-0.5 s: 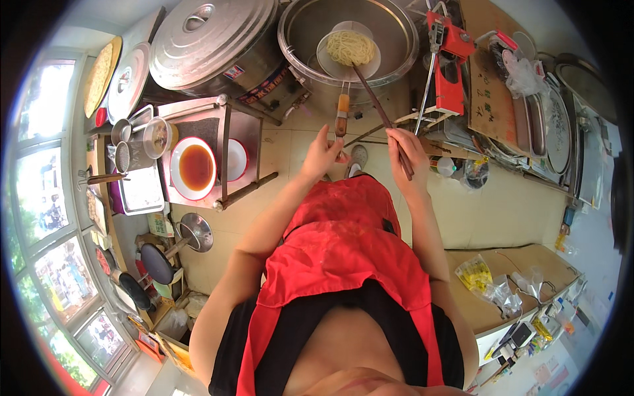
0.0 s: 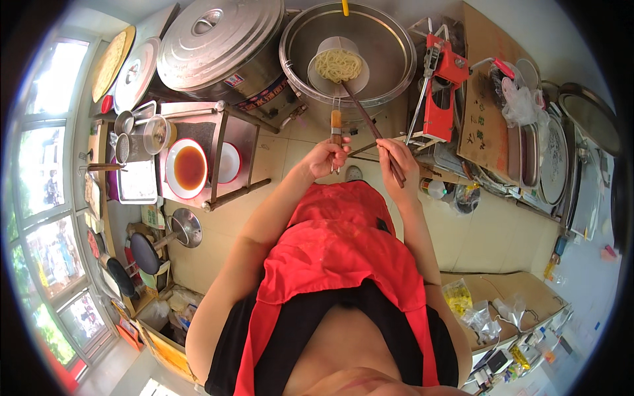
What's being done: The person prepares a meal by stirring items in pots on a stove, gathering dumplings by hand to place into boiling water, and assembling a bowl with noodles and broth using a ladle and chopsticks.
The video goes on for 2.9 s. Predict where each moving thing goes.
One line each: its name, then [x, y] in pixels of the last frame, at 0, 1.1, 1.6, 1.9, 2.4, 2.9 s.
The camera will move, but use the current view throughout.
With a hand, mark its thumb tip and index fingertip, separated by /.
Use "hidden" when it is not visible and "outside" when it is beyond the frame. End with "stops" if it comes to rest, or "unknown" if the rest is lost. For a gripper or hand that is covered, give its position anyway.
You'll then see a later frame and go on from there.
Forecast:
mesh noodle strainer with wooden handle: [338, 70] [379, 70] [350, 78] [203, 107] [145, 189] [152, 187]
pair of long dark chopsticks: [374, 133] [434, 124] [429, 125] [332, 124] [208, 169] [217, 151]
portion of yellow noodles: [338, 65] [373, 67] [346, 76] [201, 105] [148, 192] [163, 187]
left hand: [343, 147]/[349, 142] [385, 130]/[379, 142] [378, 133]/[368, 148] [281, 160]/[279, 172] [225, 201]/[227, 208] [236, 195]/[237, 203]
right hand: [382, 151]/[382, 143] [459, 132]/[450, 129] [458, 133]/[450, 129] [389, 140]/[375, 129] [224, 160]/[223, 157] [227, 136]/[225, 141]

